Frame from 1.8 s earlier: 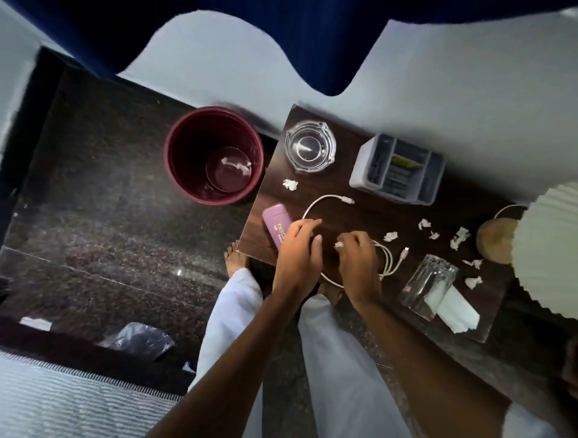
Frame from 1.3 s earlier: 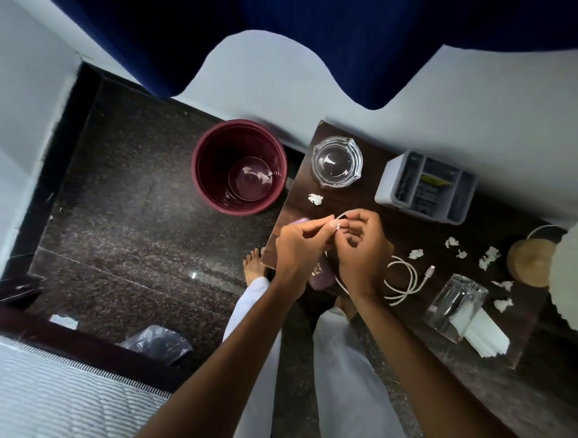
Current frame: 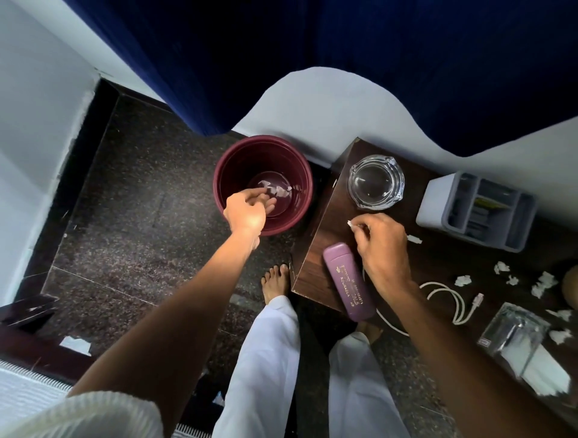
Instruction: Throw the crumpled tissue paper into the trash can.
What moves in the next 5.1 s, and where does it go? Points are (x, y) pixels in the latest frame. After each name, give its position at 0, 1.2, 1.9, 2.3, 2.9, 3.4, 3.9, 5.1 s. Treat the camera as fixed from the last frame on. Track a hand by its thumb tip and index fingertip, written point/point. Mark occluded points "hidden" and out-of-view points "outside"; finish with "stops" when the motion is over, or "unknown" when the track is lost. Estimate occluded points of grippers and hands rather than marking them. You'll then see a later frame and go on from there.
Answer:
crumpled white tissue piece: (350, 223) (352, 226) (270, 201) hidden hidden hidden hidden hidden
left hand: (261, 201)/(266, 195) (350, 231)/(348, 226) (260, 202)/(265, 196) (256, 200)/(259, 194) (386, 243)/(396, 237) (427, 266)/(430, 263) (426, 271)/(430, 262) (275, 200)/(276, 197)
right hand: (355, 225)/(352, 221) (350, 253)/(355, 226) (361, 246)/(369, 227) (371, 258)/(380, 241) (457, 282)/(468, 272) (459, 280)/(464, 268) (442, 271)/(446, 266) (367, 251)/(373, 235)

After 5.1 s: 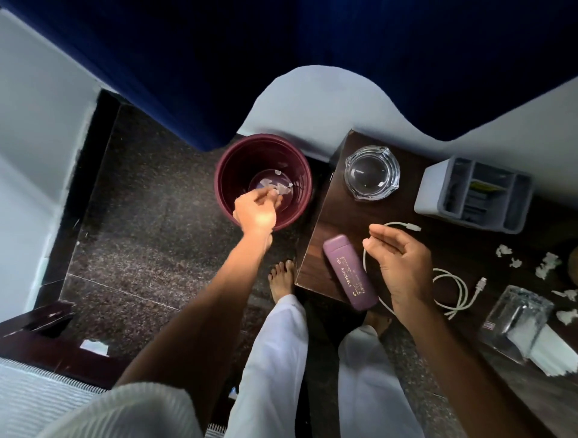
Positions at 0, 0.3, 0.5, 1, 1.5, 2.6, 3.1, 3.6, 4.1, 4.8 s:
left hand: (274, 197)/(275, 194) (259, 189)/(260, 186) (250, 180)/(261, 185) (346, 216)/(361, 221) (442, 246)/(451, 252) (426, 251)/(423, 242) (360, 223)/(356, 223) (268, 190)/(270, 190) (260, 179)/(277, 186) (430, 228)/(444, 236)
right hand: (366, 241)/(371, 226) (368, 244)/(376, 225) (370, 246)/(379, 225) (444, 263)/(452, 248) (509, 259)/(519, 245) (427, 258)/(425, 247) (392, 248)/(391, 231) (385, 242)/(382, 230) (380, 250)/(382, 234) (518, 266)/(515, 257)

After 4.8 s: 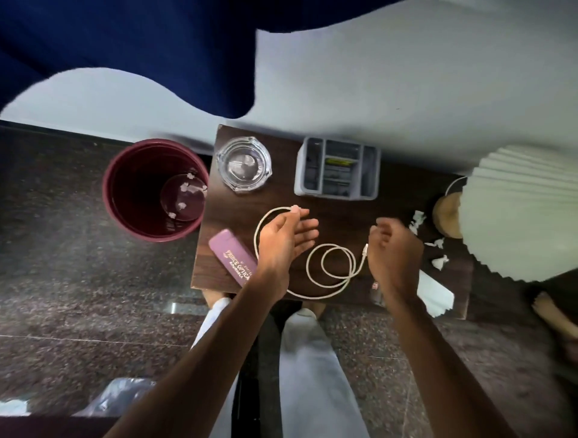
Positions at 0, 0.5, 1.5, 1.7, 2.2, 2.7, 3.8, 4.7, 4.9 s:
crumpled white tissue piece: (419, 217) (419, 217) (419, 217) (419, 217) (419, 217) (419, 217) (419, 217) (401, 207) (397, 204)
left hand: (295, 207)/(309, 212) (320, 222)/(332, 226) (295, 225)/(303, 225) (277, 227)/(278, 221) (195, 197)/(197, 207) (143, 193)/(152, 194) (294, 221)/(311, 224) (320, 222)/(334, 224) (323, 224)/(333, 223)
right hand: (379, 228)/(379, 220) (384, 227)/(390, 215) (301, 228)/(297, 223) (288, 228)/(277, 219) (268, 227)/(258, 215) (252, 220)/(242, 209) (389, 231)/(391, 214) (420, 214)/(414, 212) (400, 205)/(398, 204)

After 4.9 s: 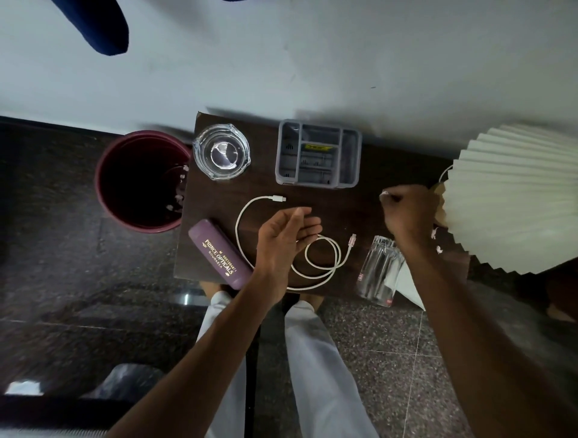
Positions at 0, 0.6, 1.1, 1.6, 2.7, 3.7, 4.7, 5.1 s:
crumpled white tissue piece: (402, 216) (402, 216) (402, 216) (402, 216) (402, 216) hidden (295, 218) (242, 214)
left hand: (298, 212)/(310, 212) (275, 223)/(278, 217) (218, 211)/(221, 211) (152, 184)/(154, 189) (163, 192)/(193, 198) (294, 219)/(310, 227) (287, 228)/(290, 216) (231, 220)/(227, 206)
right hand: (387, 193)/(386, 192) (276, 224)/(275, 215) (217, 219)/(219, 191) (162, 213)/(172, 183) (242, 222)/(251, 203) (407, 219)/(405, 213) (293, 225)/(289, 217) (239, 224)/(225, 211)

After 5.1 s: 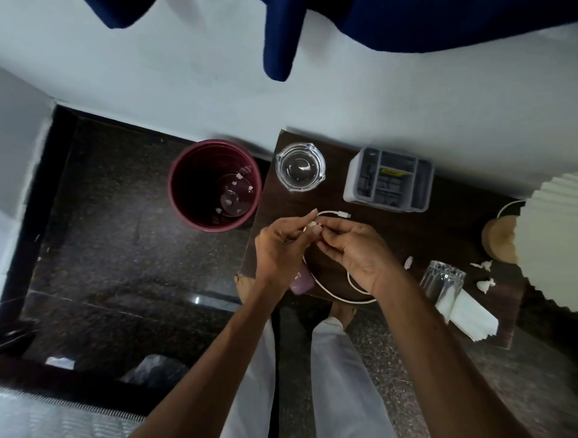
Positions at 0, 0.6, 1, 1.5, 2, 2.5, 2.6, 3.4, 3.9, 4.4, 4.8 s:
crumpled white tissue piece: (313, 225) (259, 203) hidden hidden hidden hidden hidden hidden hidden hidden hidden
crumpled white tissue piece: (485, 285) (485, 285) (485, 285) (485, 285) (485, 285) (485, 285) (484, 285) (480, 284) (473, 288) (400, 269) (347, 246)
left hand: (314, 229)/(310, 216) (261, 204)/(258, 200) (224, 199)/(224, 199) (188, 178)/(204, 184) (264, 184)/(290, 195) (390, 229)/(403, 243) (400, 234)/(411, 248) (420, 245)/(429, 257) (426, 276)/(426, 272) (398, 266)/(397, 264) (348, 251)/(345, 244)
right hand: (320, 234)/(313, 220) (285, 227)/(280, 203) (280, 218)/(275, 205) (277, 218)/(278, 202) (336, 229)/(338, 213) (464, 270)/(463, 256) (479, 280)/(480, 266) (491, 284)/(486, 281) (480, 290)/(481, 288) (403, 266)/(405, 266) (354, 261)/(358, 238)

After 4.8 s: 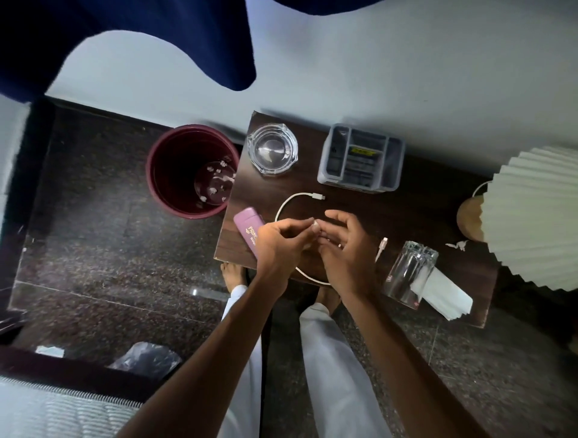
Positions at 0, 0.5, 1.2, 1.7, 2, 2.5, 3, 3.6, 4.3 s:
crumpled white tissue piece: (317, 226) (259, 199) (187, 170) hidden hidden hidden hidden hidden hidden
thin twisted white tissue piece: (458, 246) (458, 246) (458, 246) (458, 246) (458, 246) hidden hidden hidden (380, 240)
left hand: (316, 230)/(314, 223) (255, 201)/(254, 196) (181, 174)/(180, 172) (164, 170)/(189, 173) (216, 173)/(239, 176) (342, 215)/(356, 223) (370, 226)/(382, 232) (363, 226)/(375, 231) (362, 243)/(366, 238)
right hand: (323, 240)/(326, 217) (288, 228)/(287, 195) (270, 210)/(270, 188) (264, 212)/(266, 188) (309, 218)/(312, 197) (446, 246)/(447, 233) (461, 249)/(460, 250) (457, 247)/(455, 250) (385, 243)/(398, 232)

